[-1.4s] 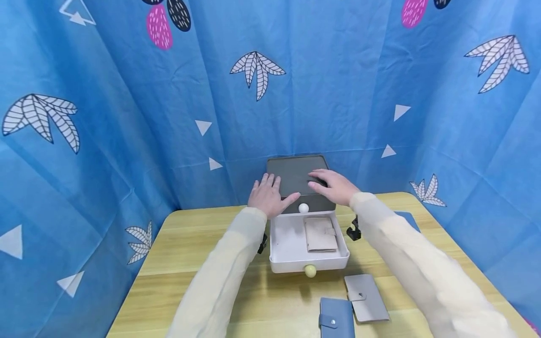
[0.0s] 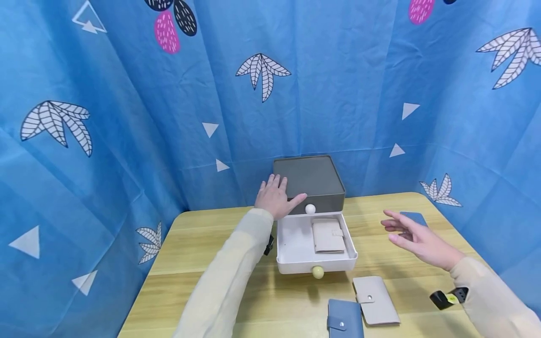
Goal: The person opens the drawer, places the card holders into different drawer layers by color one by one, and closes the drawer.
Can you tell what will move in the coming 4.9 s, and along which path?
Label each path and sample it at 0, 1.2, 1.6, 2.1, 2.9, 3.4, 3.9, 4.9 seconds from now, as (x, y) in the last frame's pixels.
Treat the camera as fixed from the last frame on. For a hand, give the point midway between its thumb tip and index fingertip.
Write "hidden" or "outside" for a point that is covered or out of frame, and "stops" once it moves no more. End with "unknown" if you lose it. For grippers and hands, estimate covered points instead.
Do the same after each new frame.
beige card holder: (376, 300) (376, 300) (376, 301) (377, 299) (385, 281) stops
right hand: (385, 224) (381, 279) (375, 288) (369, 290) (377, 274) stops

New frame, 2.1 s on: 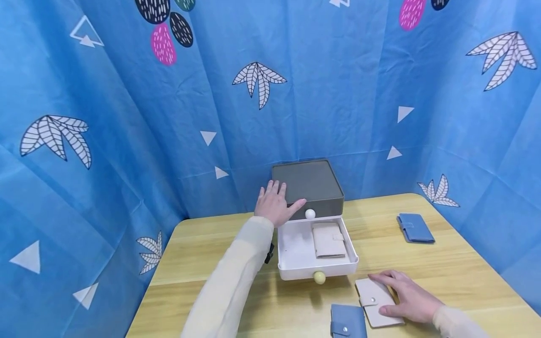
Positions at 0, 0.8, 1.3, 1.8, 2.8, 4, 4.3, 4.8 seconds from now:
beige card holder: (379, 302) (386, 284) stops
right hand: (370, 293) (378, 277) (378, 275) (377, 277) (376, 279) (385, 275) stops

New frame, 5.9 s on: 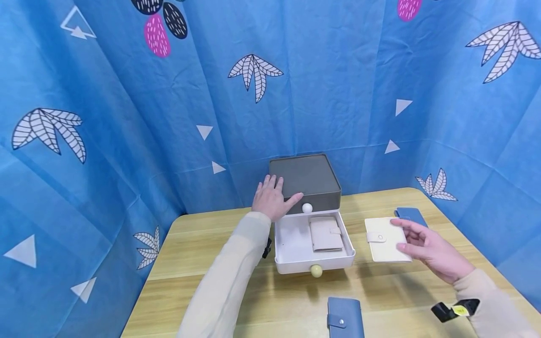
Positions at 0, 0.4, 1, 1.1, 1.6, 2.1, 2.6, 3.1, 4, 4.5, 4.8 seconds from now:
beige card holder: (388, 239) (383, 226) (361, 226) (358, 226) (345, 229) (331, 230) (318, 235) (308, 237) (292, 245) stops
right hand: (392, 235) (388, 223) (365, 220) (362, 220) (347, 223) (332, 224) (318, 228) (306, 230) (286, 238) (282, 242) (286, 243)

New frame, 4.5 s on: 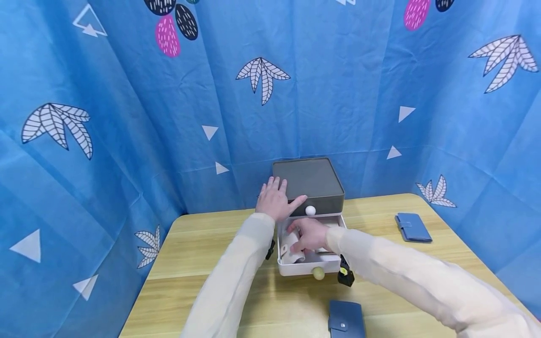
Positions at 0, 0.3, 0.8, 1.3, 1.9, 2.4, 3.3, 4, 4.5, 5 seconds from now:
beige card holder: (292, 248) (292, 249) (291, 249) (293, 249) (294, 250) (296, 251) (303, 242) stops
right hand: (286, 243) (290, 245) (294, 246) (297, 250) (297, 252) (297, 251) (299, 245) (318, 249) (330, 268) (328, 290)

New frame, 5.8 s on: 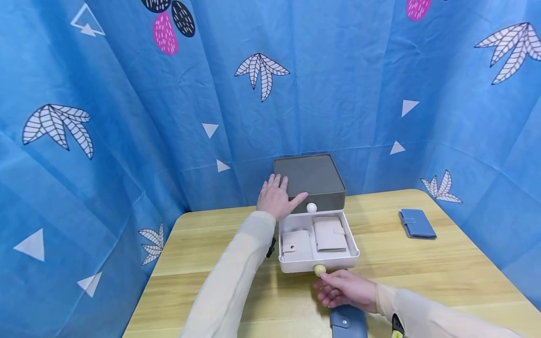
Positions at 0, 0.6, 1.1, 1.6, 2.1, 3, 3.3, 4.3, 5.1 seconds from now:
white drawer with yellow knob: (318, 242) (318, 242) (317, 240) (317, 236) (315, 229) (312, 221) stops
right hand: (315, 285) (311, 281) (312, 278) (310, 270) (307, 256) (303, 232) (304, 230) (311, 243) (307, 242)

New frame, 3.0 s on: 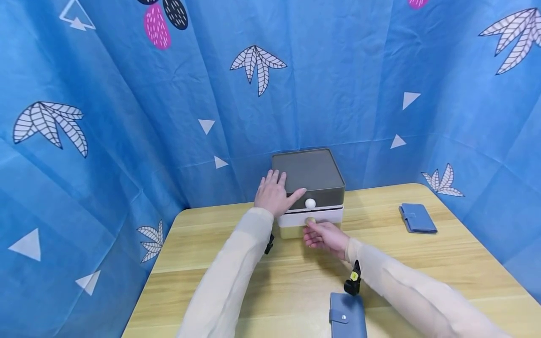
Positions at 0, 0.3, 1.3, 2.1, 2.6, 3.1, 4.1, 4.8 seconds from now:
yellow-green drawer with dark knob: (304, 232) (304, 232) (304, 232) (309, 231) (310, 231) (309, 231) (311, 237) (314, 244)
right hand: (302, 229) (303, 226) (309, 239) (306, 238) (305, 239) (305, 238) (306, 252) (311, 266)

